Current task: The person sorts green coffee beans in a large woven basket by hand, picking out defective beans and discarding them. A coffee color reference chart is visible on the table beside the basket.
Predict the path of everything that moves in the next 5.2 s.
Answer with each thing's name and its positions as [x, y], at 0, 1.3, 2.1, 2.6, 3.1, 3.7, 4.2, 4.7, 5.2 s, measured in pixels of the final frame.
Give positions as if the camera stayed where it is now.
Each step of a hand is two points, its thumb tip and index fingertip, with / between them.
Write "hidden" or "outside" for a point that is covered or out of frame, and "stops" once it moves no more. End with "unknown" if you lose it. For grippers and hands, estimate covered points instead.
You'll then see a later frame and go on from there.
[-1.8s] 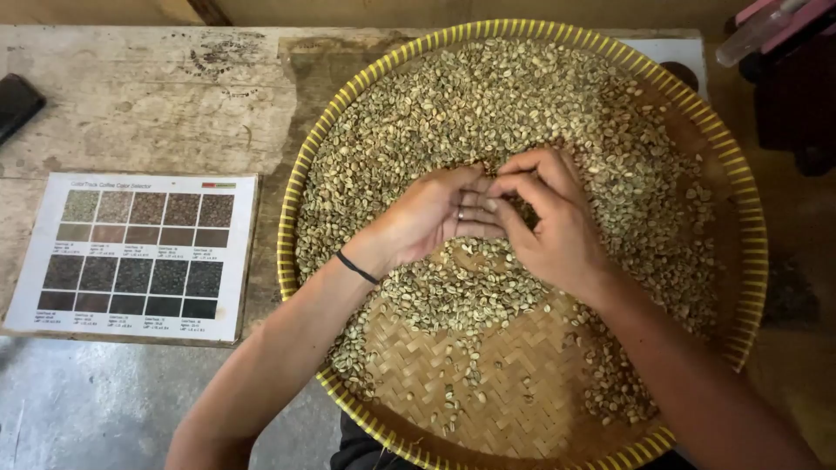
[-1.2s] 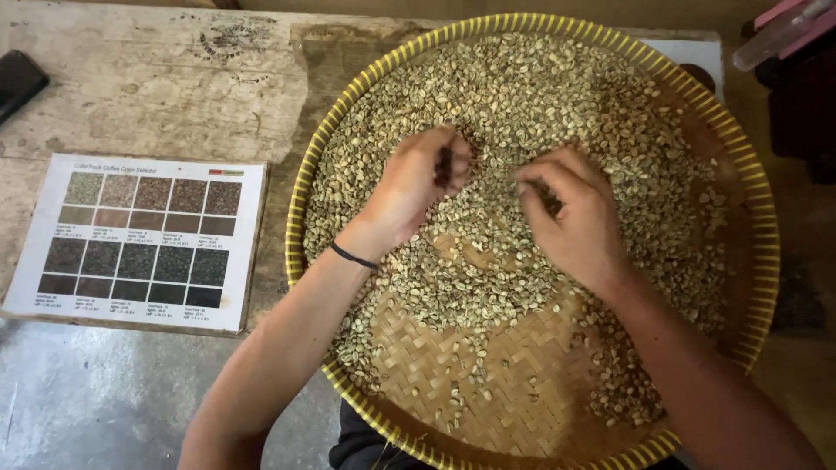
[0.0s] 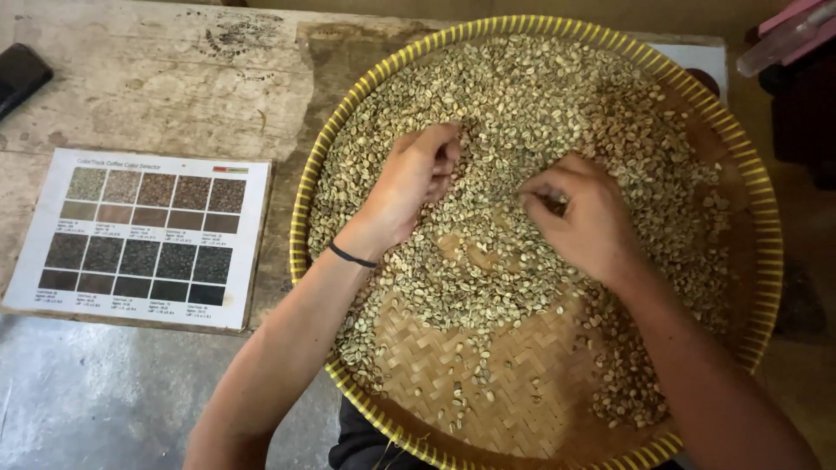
left hand: [451, 124]/[457, 157] [494, 167]/[505, 214] [466, 148]/[479, 185] [475, 155]/[486, 196] [477, 155]/[486, 198] [475, 159]/[489, 199] [478, 167]/[490, 204] [480, 165]/[488, 204] [490, 167]/[501, 215]
right hand: [531, 198]/[527, 194] [501, 214]/[499, 209] [494, 257]/[495, 253] [492, 248]/[496, 251] [498, 253]/[501, 252] [500, 258]/[504, 257] [489, 262]/[500, 261] [491, 261]/[504, 256] [506, 249]/[512, 242]

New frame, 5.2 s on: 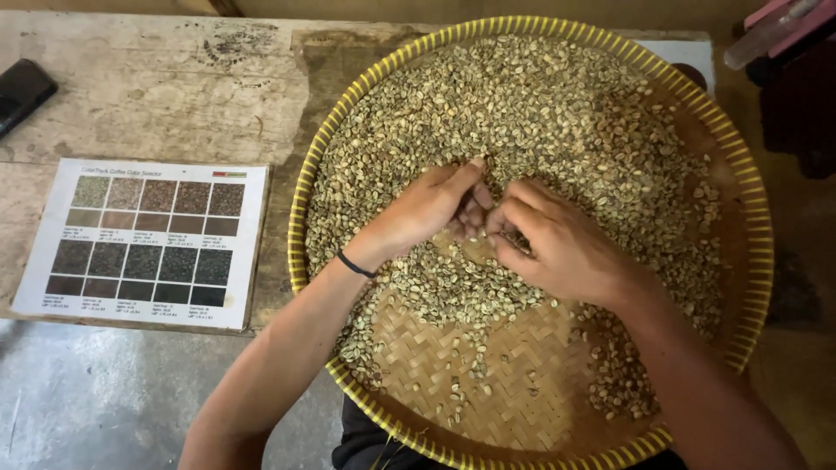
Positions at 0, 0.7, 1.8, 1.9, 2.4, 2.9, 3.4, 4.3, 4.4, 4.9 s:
green coffee bean: hidden [589, 142] [516, 189] [512, 197] [510, 199] [513, 194] [511, 194] hidden hidden hidden
left hand: [478, 161]/[491, 209] [491, 170]/[471, 213] [509, 185]/[513, 187] [513, 191]/[515, 191] [512, 198]/[517, 201] [512, 199]/[516, 198] [512, 194]/[515, 199] [788, 182]/[792, 198] outside outside
right hand: [498, 242]/[504, 235] [601, 149]/[595, 138] [528, 194]/[527, 185] [517, 200]/[518, 194] [515, 197]/[513, 195] [523, 199]/[515, 194] [517, 199]/[518, 189] [542, 172]/[554, 172] [538, 165]/[548, 168] [552, 173]/[558, 180]

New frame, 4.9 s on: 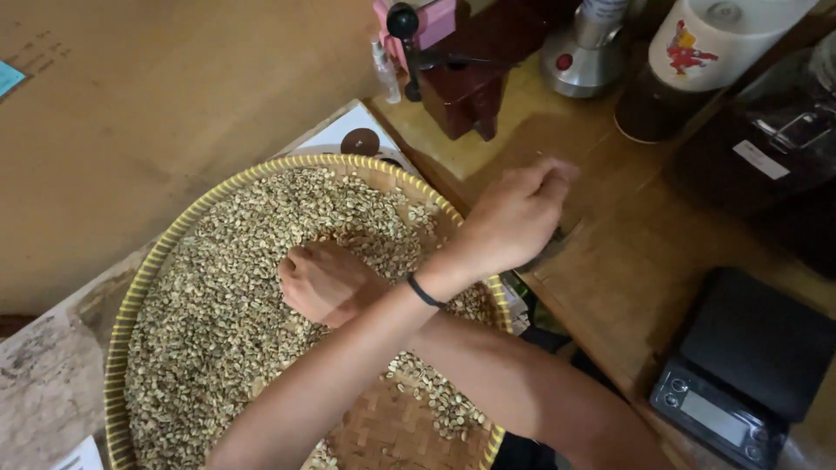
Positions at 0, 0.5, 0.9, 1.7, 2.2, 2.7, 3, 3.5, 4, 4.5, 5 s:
green coffee bean: hidden hidden [255, 306] [234, 330] [237, 330] [235, 332] [239, 329] [238, 321] [245, 320] [247, 323] [234, 329]
left hand: [568, 175]/[583, 177] [334, 286]/[354, 274] [232, 325]/[236, 303] [222, 338]/[239, 329] [234, 336]/[243, 328] [235, 333]/[238, 331] [233, 331]/[237, 329] [227, 329]/[239, 319] [235, 324]/[261, 318] [244, 322]/[267, 317] [224, 328]/[251, 326]
right hand: [291, 287]/[305, 285] [296, 281]/[303, 284] [260, 308]/[263, 301] [253, 324]/[241, 324] [250, 322]/[237, 328] [244, 327]/[235, 333] [245, 323]/[242, 326] [253, 312]/[244, 315] [256, 315]/[242, 316] [252, 325]/[246, 328] [245, 319]/[235, 323]

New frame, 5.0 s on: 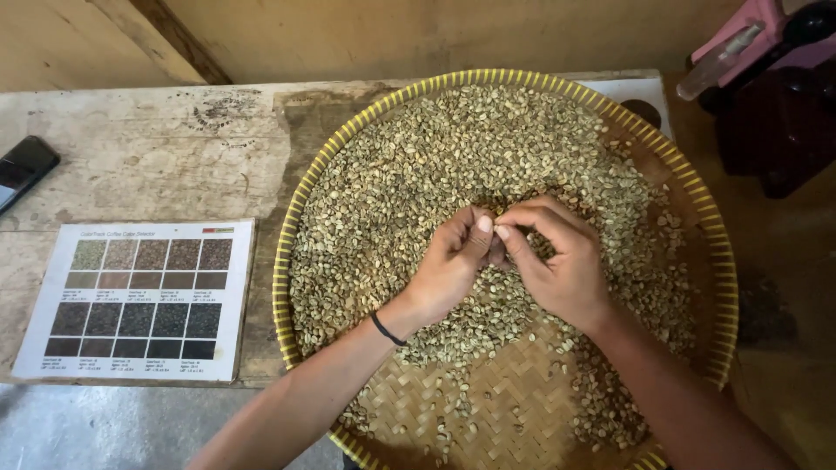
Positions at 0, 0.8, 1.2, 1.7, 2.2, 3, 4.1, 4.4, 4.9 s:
green coffee bean: [494, 225] [499, 220] [497, 218] [499, 221] [533, 212] hidden hidden hidden hidden
left hand: [489, 219]/[506, 233] [495, 216]/[506, 224] [500, 218]/[511, 225] [498, 223]/[510, 227] [504, 227]/[511, 230] [543, 274]/[542, 266] [375, 186]/[376, 182] [353, 176]/[353, 168] [423, 191]/[429, 190]
right hand: [510, 223]/[501, 220] [510, 219]/[504, 214] [507, 222]/[500, 211] [511, 220]/[507, 216] [537, 203]/[537, 209] outside [434, 190]/[419, 183] [413, 179]/[407, 173] [449, 194]/[446, 190]

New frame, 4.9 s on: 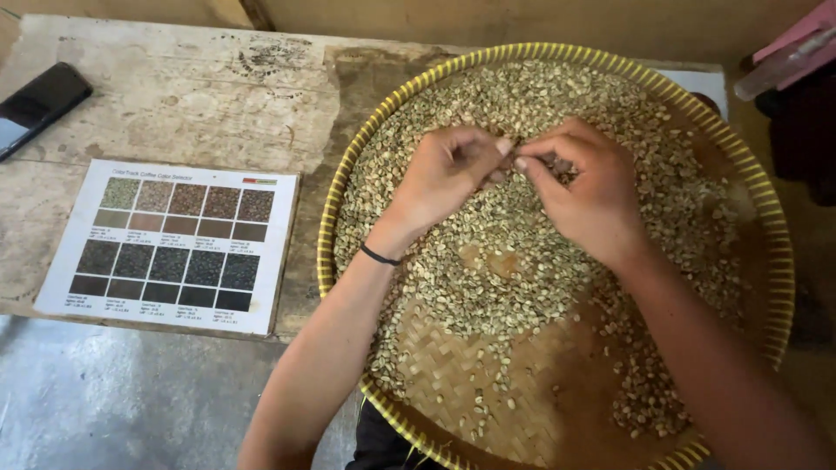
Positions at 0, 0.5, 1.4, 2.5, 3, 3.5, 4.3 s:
green coffee bean: [513, 151] [514, 174] hidden hidden hidden hidden hidden
left hand: [506, 151]/[508, 152] [508, 162]/[510, 165] [415, 97]/[423, 108] [413, 99]/[418, 114] [418, 104]/[426, 113] [425, 112]/[436, 119] [529, 164]/[532, 162]
right hand: [525, 159]/[523, 155] [523, 173]/[526, 170] [465, 195]/[467, 190] [464, 199]/[454, 189] [461, 202]/[455, 191] [465, 198]/[459, 199] [541, 158]/[537, 145]

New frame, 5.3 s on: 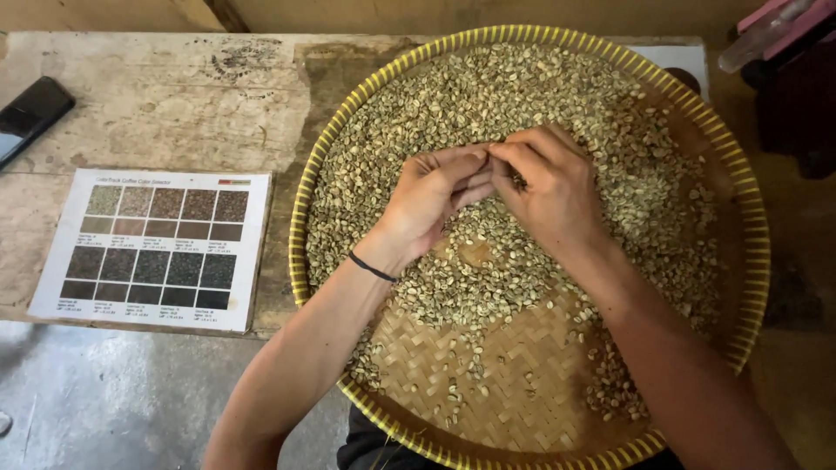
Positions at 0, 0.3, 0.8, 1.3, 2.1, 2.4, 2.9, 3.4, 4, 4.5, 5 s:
left hand: [489, 151]/[497, 148] [480, 152]/[498, 155] [483, 157]/[501, 163] [457, 150]/[498, 167] [434, 131]/[485, 139] [455, 139]/[506, 159] [470, 151]/[510, 173] [430, 139]/[460, 139] [400, 133]/[412, 117] [362, 114]/[368, 105] [406, 116]/[418, 119]
right hand: [502, 157]/[494, 154] [502, 164]/[498, 161] [507, 168]/[503, 165] [486, 193]/[478, 192] [510, 221]/[507, 230] [521, 197]/[513, 205] [513, 181]/[505, 186] [550, 151]/[552, 149] [567, 144]/[546, 136] [471, 226]/[448, 216] [524, 191]/[506, 185]

